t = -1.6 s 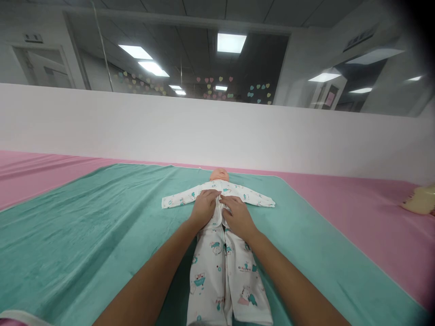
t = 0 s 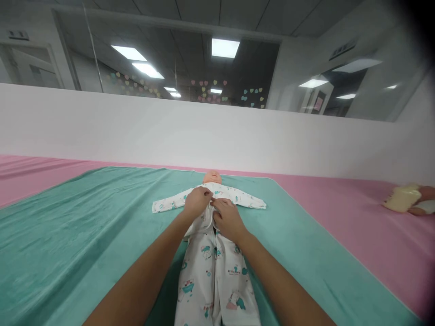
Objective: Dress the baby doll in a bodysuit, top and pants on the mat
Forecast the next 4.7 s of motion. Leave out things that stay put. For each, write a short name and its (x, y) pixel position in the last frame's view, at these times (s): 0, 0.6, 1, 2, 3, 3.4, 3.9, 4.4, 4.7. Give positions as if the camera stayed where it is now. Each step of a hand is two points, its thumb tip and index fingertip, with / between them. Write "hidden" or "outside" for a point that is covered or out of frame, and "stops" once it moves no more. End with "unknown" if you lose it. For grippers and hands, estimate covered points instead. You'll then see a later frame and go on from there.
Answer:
left hand: (211, 194)/(211, 198) (209, 195)/(210, 193) (211, 193)/(211, 190) (211, 195)/(211, 191) (211, 195)/(211, 188) (210, 196)/(210, 186) (211, 194)/(209, 182) (211, 193)/(209, 183) (211, 190)/(211, 187)

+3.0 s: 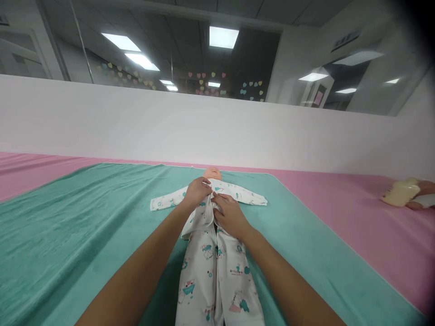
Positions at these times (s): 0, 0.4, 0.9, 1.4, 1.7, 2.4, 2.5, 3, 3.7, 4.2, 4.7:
left hand: (211, 192)/(211, 185) (210, 193)/(209, 182) (211, 191)/(208, 179) (211, 190)/(208, 180) (210, 187)/(211, 184) (208, 190)/(213, 191) (207, 190)/(212, 190) (204, 204)/(211, 202) (208, 212)/(214, 205) (216, 231)/(213, 212) (220, 229)/(217, 233)
right hand: (217, 210)/(210, 202) (217, 211)/(209, 202) (217, 210)/(210, 202) (218, 210)/(210, 202) (218, 210)/(210, 202) (219, 210)/(209, 206) (219, 209)/(210, 204) (214, 208)/(218, 210) (219, 209)/(224, 217) stops

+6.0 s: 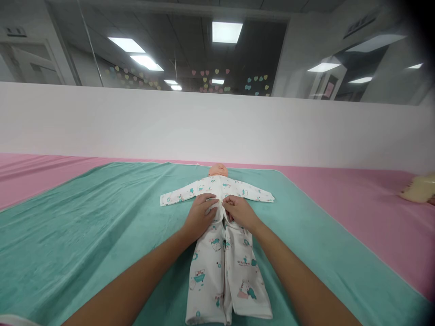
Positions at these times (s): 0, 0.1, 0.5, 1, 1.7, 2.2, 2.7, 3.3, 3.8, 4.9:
right hand: (224, 203)/(224, 209) (224, 203)/(223, 209) (224, 205)/(222, 212) (224, 208)/(225, 217) (222, 213)/(233, 221) (220, 216)/(225, 225) (219, 215)/(224, 225) (222, 206)/(218, 211) (223, 205)/(219, 212) (221, 203)/(218, 206)

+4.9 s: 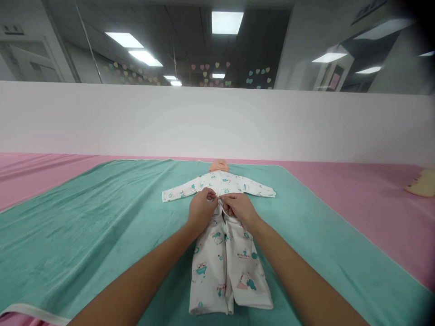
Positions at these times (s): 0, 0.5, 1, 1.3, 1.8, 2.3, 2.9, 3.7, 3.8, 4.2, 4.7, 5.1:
left hand: (216, 198)/(215, 197) (216, 199)/(215, 197) (216, 199)/(215, 196) (216, 199)/(215, 197) (214, 198)/(217, 195) (214, 197)/(218, 196) (214, 197)/(219, 196) (213, 198)/(219, 196) (213, 198)/(220, 196) (214, 198)/(221, 196) (214, 214)/(217, 211) (206, 218)/(212, 212)
right hand: (223, 198)/(220, 201) (223, 199)/(221, 204) (223, 200)/(222, 201) (221, 198)/(223, 201) (224, 200)/(224, 200) (225, 200)/(222, 198) (225, 200)/(219, 197) (225, 201)/(221, 203) (225, 202)/(222, 203) (225, 202)/(220, 203) (228, 204)/(238, 212) (231, 213)/(228, 214)

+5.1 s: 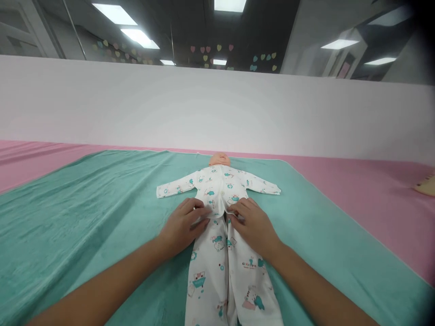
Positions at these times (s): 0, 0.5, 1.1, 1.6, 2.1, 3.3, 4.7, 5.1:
left hand: (206, 219)/(213, 213) (213, 217)/(224, 214) (215, 221)/(227, 220) (211, 227)/(220, 225) (198, 226)/(198, 223) (152, 185)/(149, 189) (160, 187)/(157, 179) (159, 191)/(158, 183)
right hand: (234, 214)/(231, 215) (236, 210)/(229, 209) (233, 215)/(223, 213) (230, 223)/(223, 225) (251, 220)/(251, 215) unknown

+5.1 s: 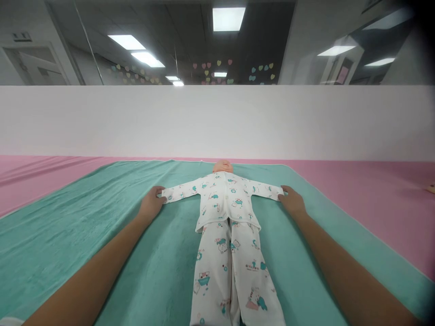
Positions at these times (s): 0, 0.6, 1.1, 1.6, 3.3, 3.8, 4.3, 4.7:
left hand: (165, 198)/(165, 190) (185, 199)/(185, 186) (187, 202)/(186, 187) (181, 203)/(175, 189) (145, 288)/(156, 252) outside/(243, 320) outside outside/(242, 307)
right hand: (281, 195)/(281, 187) (258, 195)/(254, 185) (252, 199)/(254, 185) (261, 198)/(269, 187) unknown

